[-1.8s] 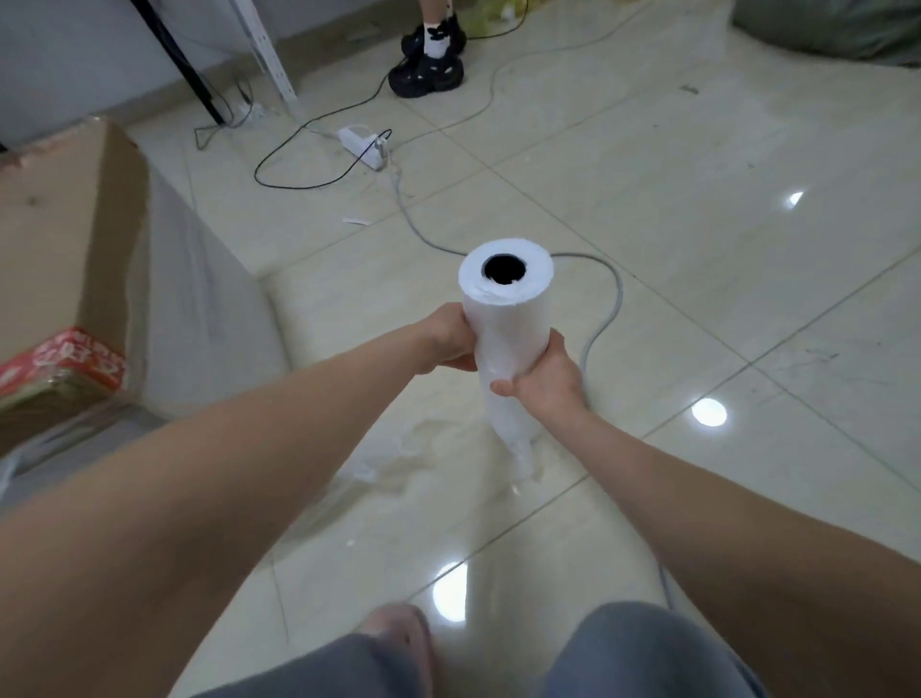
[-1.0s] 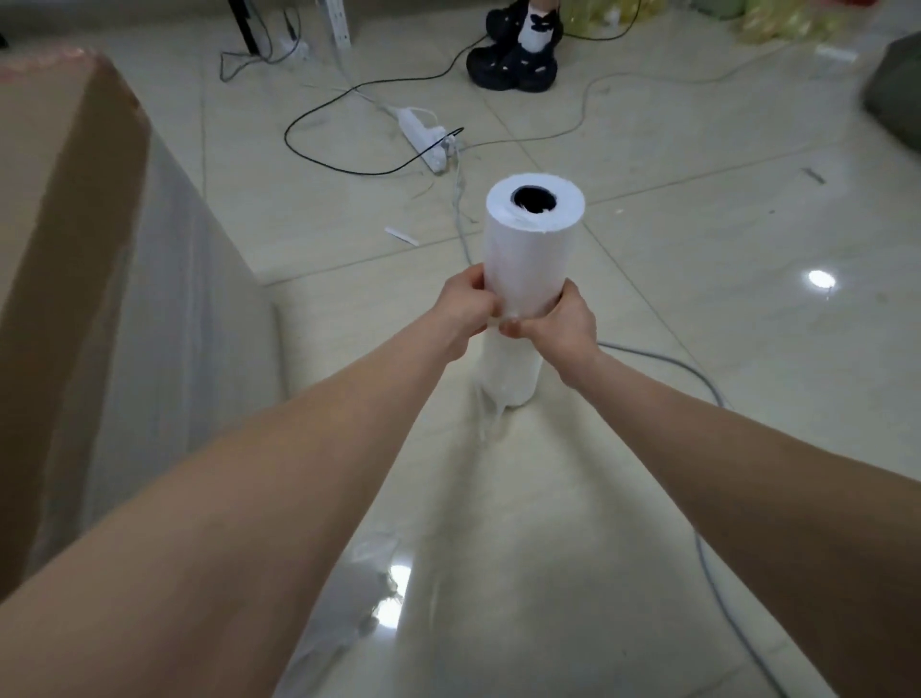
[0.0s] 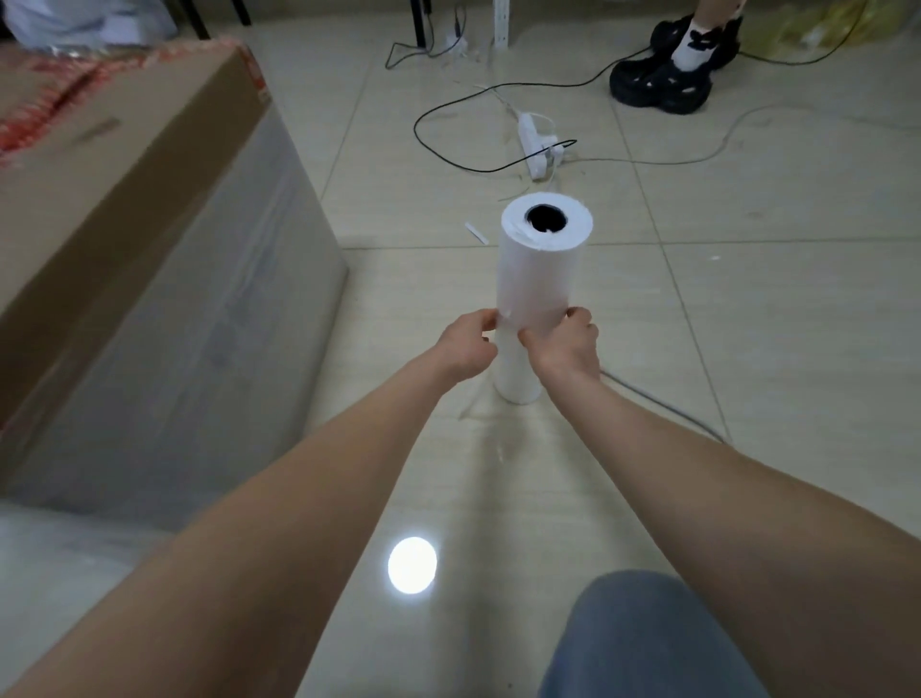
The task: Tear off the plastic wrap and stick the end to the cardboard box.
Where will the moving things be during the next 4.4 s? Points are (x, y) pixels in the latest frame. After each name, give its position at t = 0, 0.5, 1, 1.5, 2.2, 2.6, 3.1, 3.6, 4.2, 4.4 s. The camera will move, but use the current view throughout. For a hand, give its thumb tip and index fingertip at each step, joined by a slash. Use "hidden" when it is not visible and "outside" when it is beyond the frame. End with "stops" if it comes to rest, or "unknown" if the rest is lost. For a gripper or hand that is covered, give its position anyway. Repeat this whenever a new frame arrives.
loose end of clear plastic wrap: (274, 536) (274, 536) (274, 536) (231, 550) (254, 477) (238, 475) (265, 419) (273, 415) (260, 406) (247, 394)
left hand: (479, 350)/(507, 321) (476, 351)/(491, 316) (272, 466)/(283, 432) (241, 511)/(242, 502) (216, 452)/(219, 422) (171, 494)/(141, 506) (284, 335)/(283, 335) (337, 321)/(302, 263) (293, 308)/(290, 300) (286, 296)/(277, 287)
right hand: (526, 328)/(566, 318) (531, 344)/(560, 327) (333, 442)/(340, 424) (253, 553)/(274, 515) (329, 389)/(328, 395) (318, 391)/(313, 402) (313, 321)/(317, 348) (327, 346)/(325, 358) (326, 345)/(328, 354) (318, 330)/(320, 337)

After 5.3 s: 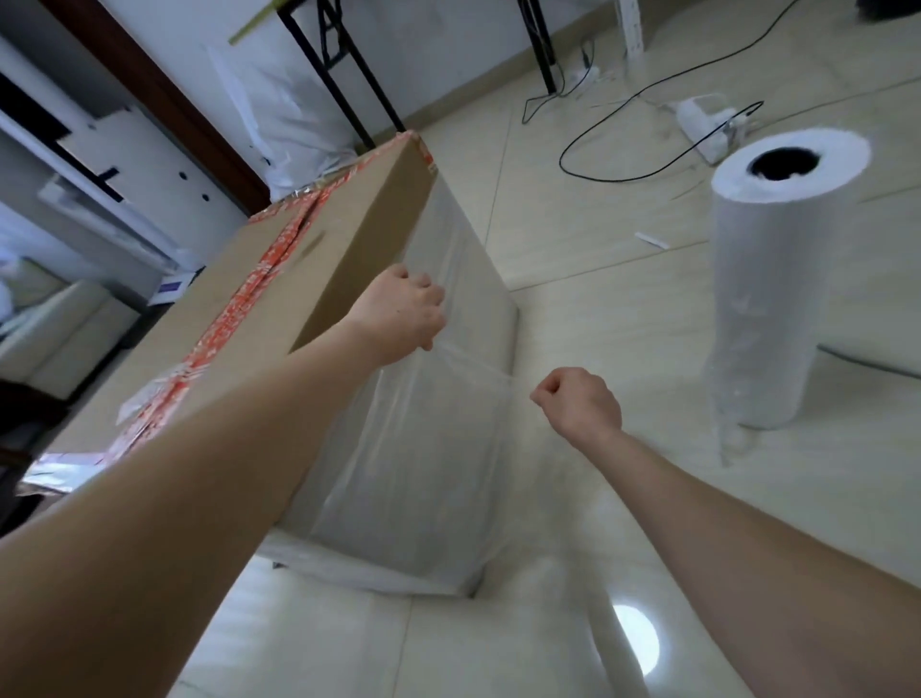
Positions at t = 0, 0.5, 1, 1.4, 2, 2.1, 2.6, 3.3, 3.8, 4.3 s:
loose end of clear plastic wrap: (446, 425) (447, 424) (443, 430) (447, 425) (459, 431) (460, 433) (432, 423) (423, 415) (425, 424) (415, 442)
left hand: (432, 334)/(427, 324) (431, 335)/(424, 317) (430, 325)/(422, 321) (430, 329)/(416, 318) (426, 329)/(412, 318) (424, 332)/(410, 322) (414, 332)/(410, 309) (419, 341)/(427, 341) (468, 365)/(478, 352) (440, 406)/(446, 357)
right hand: (538, 390)/(536, 396) (547, 386)/(543, 392) (509, 420)/(518, 398) (551, 416)/(542, 397) (556, 432)/(556, 428) (560, 427)/(559, 425) (528, 424)/(529, 423) (494, 427)/(504, 417) (486, 399)/(518, 391) (440, 391)/(465, 380)

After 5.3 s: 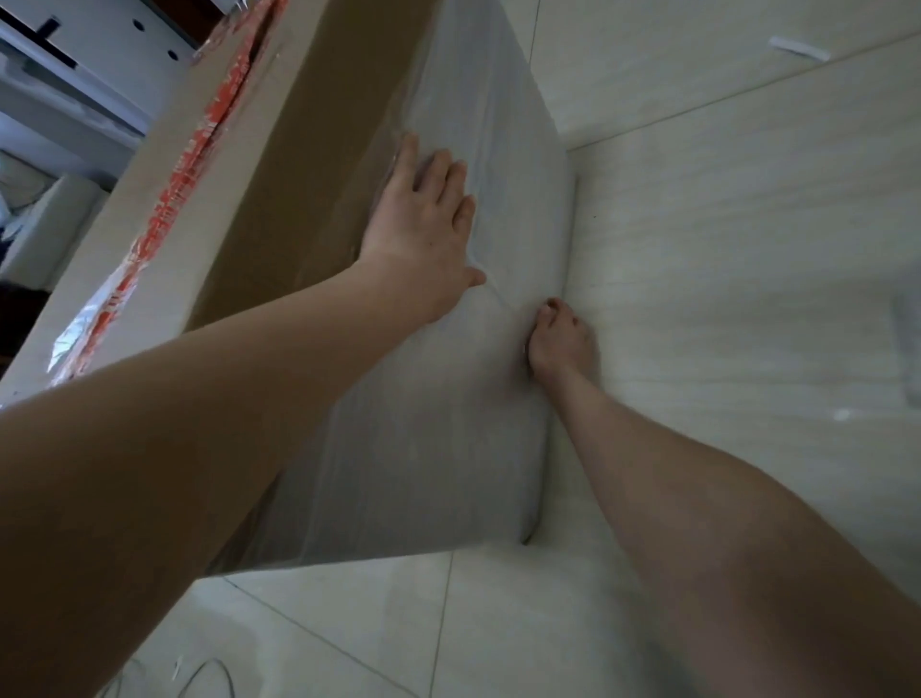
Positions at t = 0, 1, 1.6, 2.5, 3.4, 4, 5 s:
loose end of clear plastic wrap: (458, 353) (456, 343) (456, 376) (442, 354) (470, 368) (483, 369) (446, 340)
left hand: (485, 259)/(473, 174) (478, 248)/(460, 148) (490, 319)/(494, 258) (471, 261)/(474, 188) (496, 308)/(504, 242) (523, 305)/(526, 232) (478, 252)/(469, 169)
right hand: (551, 307)/(557, 300) (534, 304)/(548, 304) (495, 300)/(514, 277) (471, 256)/(501, 231) (512, 305)/(538, 295) (559, 296)/(583, 291) (477, 268)/(508, 246)

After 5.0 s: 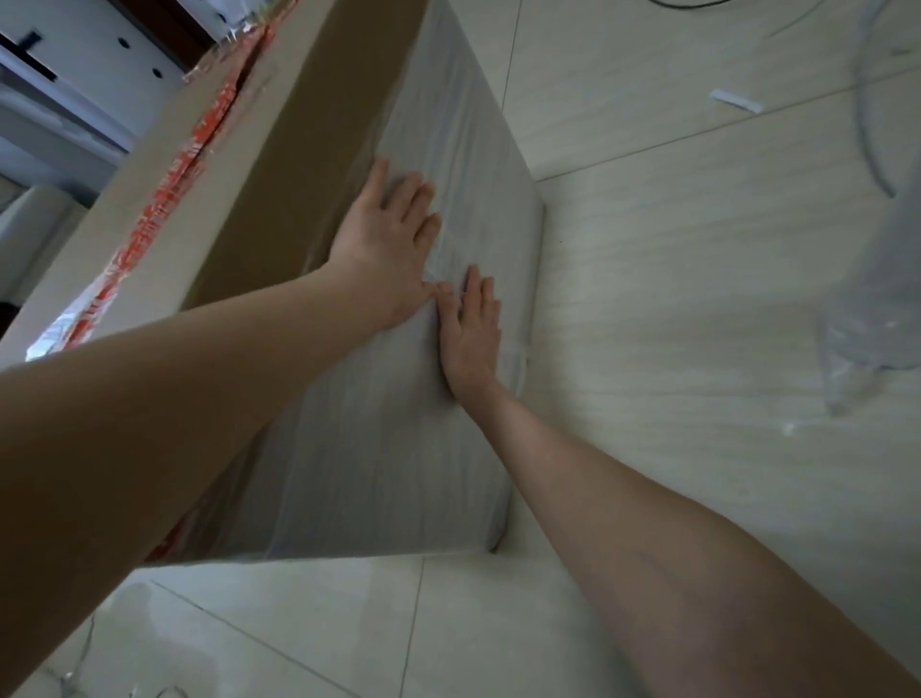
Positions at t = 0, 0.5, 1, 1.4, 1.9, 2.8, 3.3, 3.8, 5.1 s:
loose end of clear plastic wrap: (417, 353) (439, 338) (441, 374) (453, 375) (458, 378) (430, 358) (437, 359) (437, 356) (442, 348)
left hand: (447, 272)/(440, 196) (445, 236)/(442, 177) (462, 311)/(466, 254) (475, 301)/(478, 245) (481, 296)/(490, 255) (488, 345)/(492, 302) (488, 352)/(493, 301) (489, 342)/(497, 295) (478, 263)/(488, 208)
right hand: (448, 286)/(478, 266) (503, 267)/(498, 274) (495, 337)/(502, 352) (521, 312)/(529, 325) (558, 312)/(568, 311) (483, 346)/(506, 343) (511, 333)/(525, 339) (532, 318)/(572, 314) (529, 291)/(560, 291)

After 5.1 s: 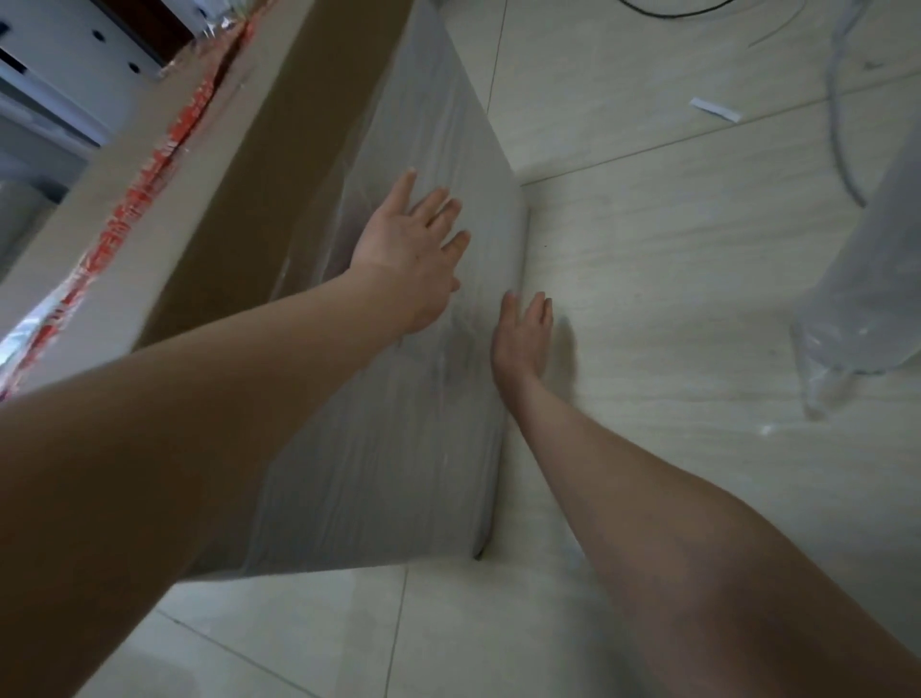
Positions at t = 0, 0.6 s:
loose end of clear plastic wrap: (424, 353) (402, 344)
left hand: (460, 268)/(471, 212) (427, 258)/(418, 189)
right hand: (512, 295)/(543, 296) (451, 266)/(469, 262)

